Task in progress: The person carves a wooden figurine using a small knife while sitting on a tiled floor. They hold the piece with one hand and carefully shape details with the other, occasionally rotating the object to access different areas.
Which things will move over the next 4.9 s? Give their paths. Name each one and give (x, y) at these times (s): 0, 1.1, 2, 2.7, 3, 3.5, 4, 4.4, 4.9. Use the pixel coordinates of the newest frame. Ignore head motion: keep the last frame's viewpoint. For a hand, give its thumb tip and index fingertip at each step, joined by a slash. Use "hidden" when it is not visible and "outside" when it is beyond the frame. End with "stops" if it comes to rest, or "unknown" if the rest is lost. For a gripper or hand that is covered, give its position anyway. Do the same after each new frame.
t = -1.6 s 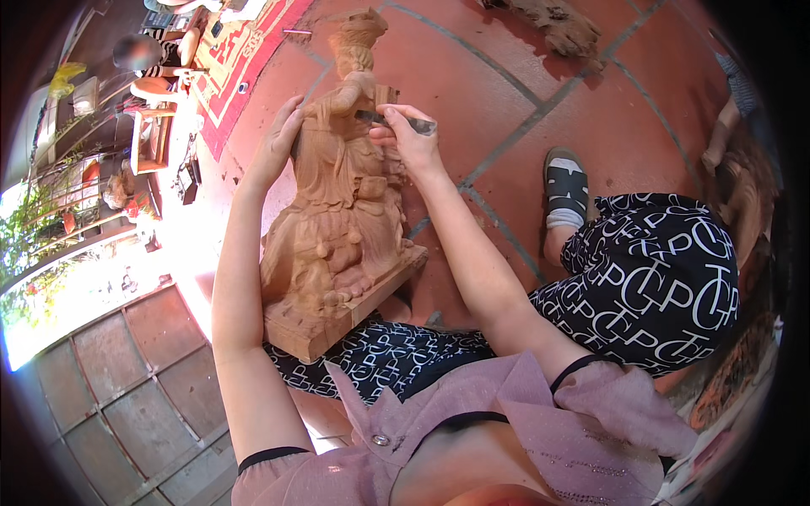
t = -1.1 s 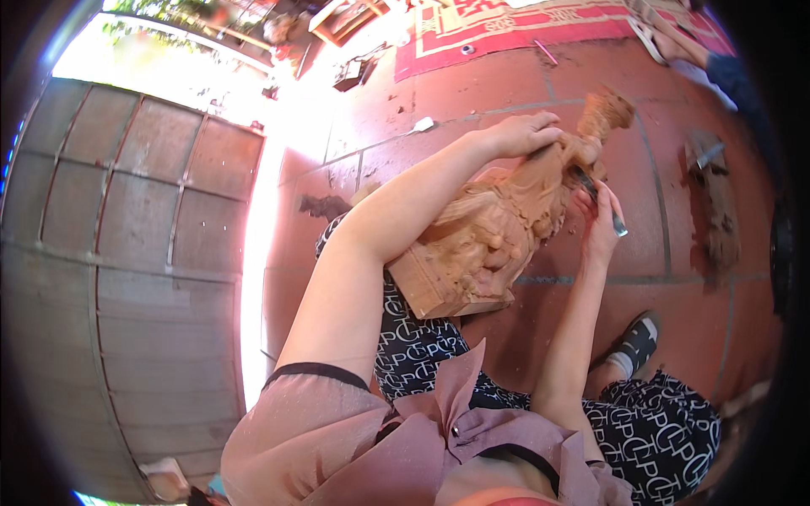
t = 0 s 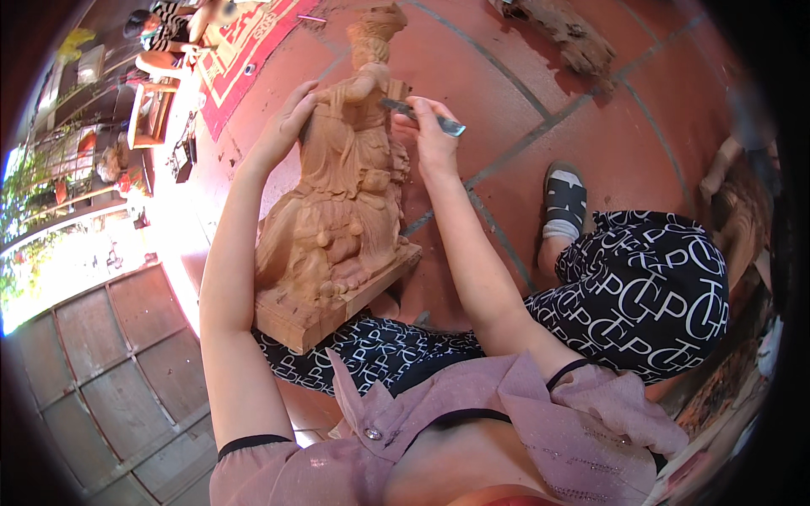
small flat metal carving knife: (423, 115) (395, 122) (401, 113) (410, 115) (405, 112) (411, 110) (406, 104) (423, 105) (412, 109)
right hand: (417, 102)/(409, 102) (386, 111)/(380, 105) (398, 103)/(391, 98) (401, 106)/(395, 101) (400, 100)/(394, 95) (407, 97)/(401, 92) (397, 94)/(392, 88) (419, 98)/(412, 90) (409, 101)/(403, 95)

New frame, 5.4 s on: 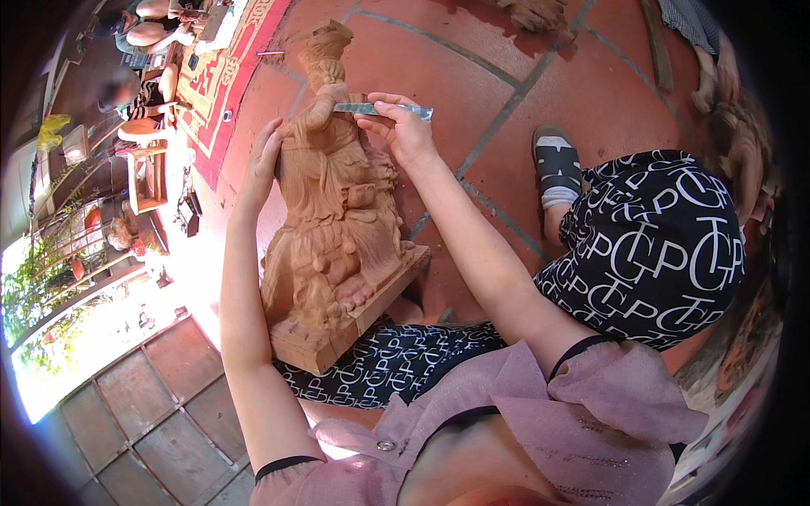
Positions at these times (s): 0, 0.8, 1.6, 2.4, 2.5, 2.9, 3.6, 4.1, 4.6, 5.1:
small flat metal carving knife: (382, 110) (380, 143) (383, 128) (371, 135) (371, 135) (381, 125) (388, 124) (369, 135) (371, 125) (382, 128)
right hand: (379, 105)/(371, 101) (369, 137)/(361, 136) (372, 126)/(361, 124) (357, 132)/(345, 130) (355, 133)/(343, 131) (372, 122)/(359, 116) (374, 115)/(366, 113) (357, 127)/(350, 125) (359, 118)/(350, 114) (370, 119)/(361, 114)

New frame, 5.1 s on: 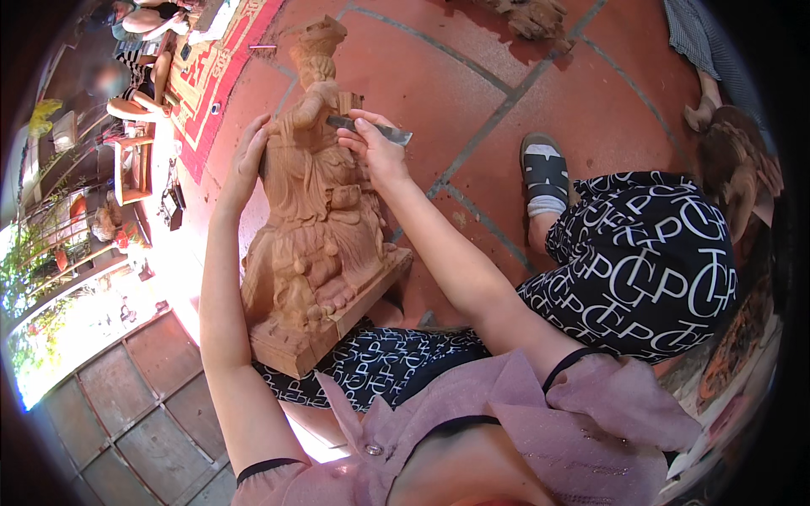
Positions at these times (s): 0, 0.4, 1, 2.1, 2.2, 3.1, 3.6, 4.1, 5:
small flat metal carving knife: (370, 129) (369, 126) (352, 139) (354, 138) (362, 141) (387, 127) (396, 153) (382, 139) (392, 145)
right hand: (357, 119)/(349, 114) (349, 122)/(339, 118) (331, 132)/(335, 131) (340, 127)/(338, 132) (343, 133)/(341, 138) (376, 121)/(368, 121) (386, 143)/(379, 140) (375, 133)/(370, 126) (383, 139)/(376, 133)

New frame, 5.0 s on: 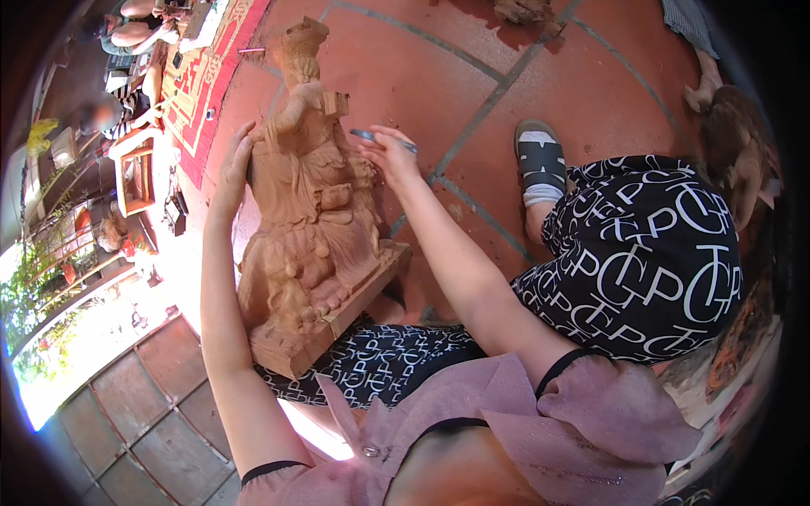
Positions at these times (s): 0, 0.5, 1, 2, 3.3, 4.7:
small flat metal carving knife: (383, 140) (384, 142) (384, 140) (361, 111) (382, 119) (352, 148)
left hand: (248, 138)/(255, 124) (246, 138)/(255, 124) (246, 139)/(254, 125) (261, 132)/(265, 118) (260, 126)/(264, 112) (250, 138)/(257, 123)
right hand: (374, 135)/(367, 130) (379, 134)/(372, 129) (374, 134)/(369, 128) (378, 113)/(370, 106) (391, 115)/(382, 109) (337, 138)/(344, 142)

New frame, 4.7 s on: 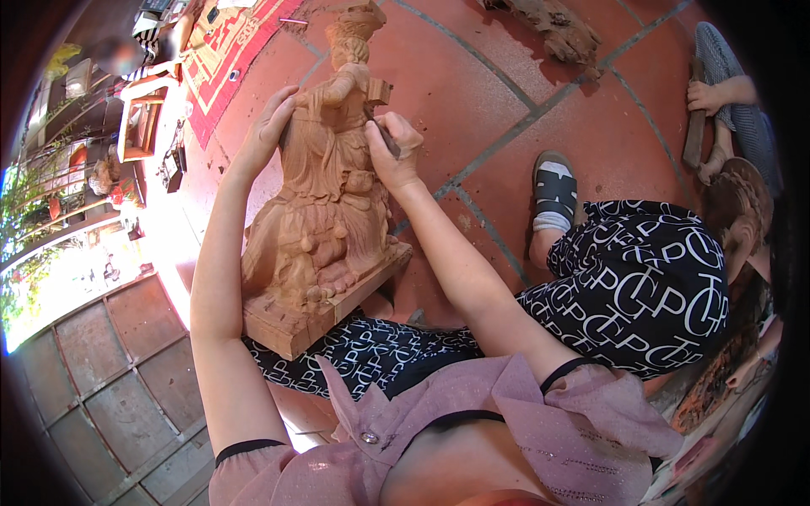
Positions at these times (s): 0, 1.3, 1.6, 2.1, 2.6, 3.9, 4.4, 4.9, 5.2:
carved wooden figurine: (321, 196) (323, 195) (325, 193) (323, 199) (318, 220) (321, 226) stops
small flat metal carving knife: (386, 138) (394, 132) (422, 110) (423, 106) (411, 119) (407, 114) (409, 114) (404, 112) (412, 108)
left hand: (289, 102)/(295, 90) (289, 102)/(296, 90) (291, 101)/(296, 88) (309, 90)/(311, 77) (305, 97)/(309, 85) outside outside/(380, 500) (370, 429)/(366, 400) (346, 99)/(339, 89)
right hand: (373, 125)/(379, 130) (374, 124)/(381, 123) (403, 100)/(403, 106) (396, 98)/(388, 97) (397, 117)/(390, 111) (393, 111)/(387, 101) (396, 110)/(389, 100) (397, 106)/(391, 94) (371, 114)/(367, 98)

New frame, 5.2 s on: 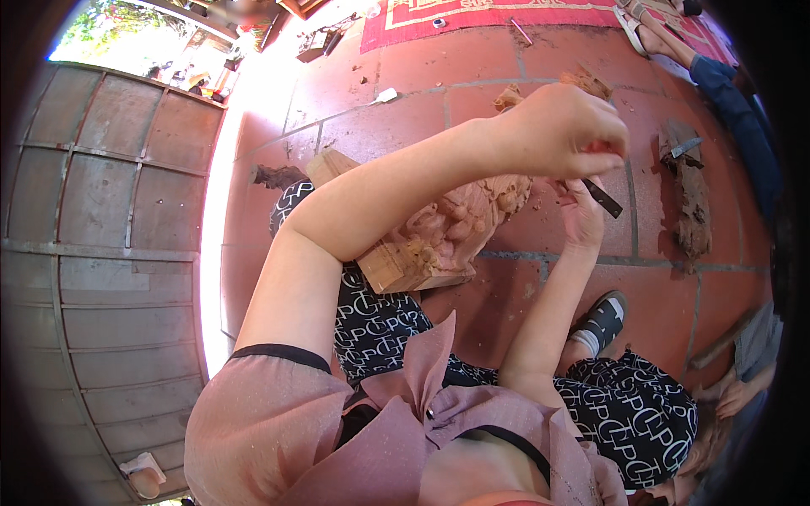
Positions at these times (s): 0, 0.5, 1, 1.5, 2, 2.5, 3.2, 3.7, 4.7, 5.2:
small flat metal carving knife: (600, 196) (597, 175) (584, 167) (589, 154) (568, 166) (558, 172) (572, 170) (583, 182) (562, 179) (544, 179)
left hand: (617, 171)/(617, 160) (591, 152)/(591, 147) (587, 167)/(589, 154) (586, 153)/(584, 148) (565, 164)/(572, 159) (553, 174)/(574, 168) (559, 178)/(586, 172) (570, 184)/(596, 183) (517, 110)/(515, 101) (516, 123)/(524, 107)
right hand: (575, 173)/(578, 159) (579, 171)/(574, 159) (569, 166)/(562, 151) (555, 166)/(548, 165) (533, 169)/(535, 162) (520, 172)/(521, 169) (531, 168)/(533, 158) (542, 165)/(552, 154) (548, 157)/(546, 150) (529, 153)/(534, 146)

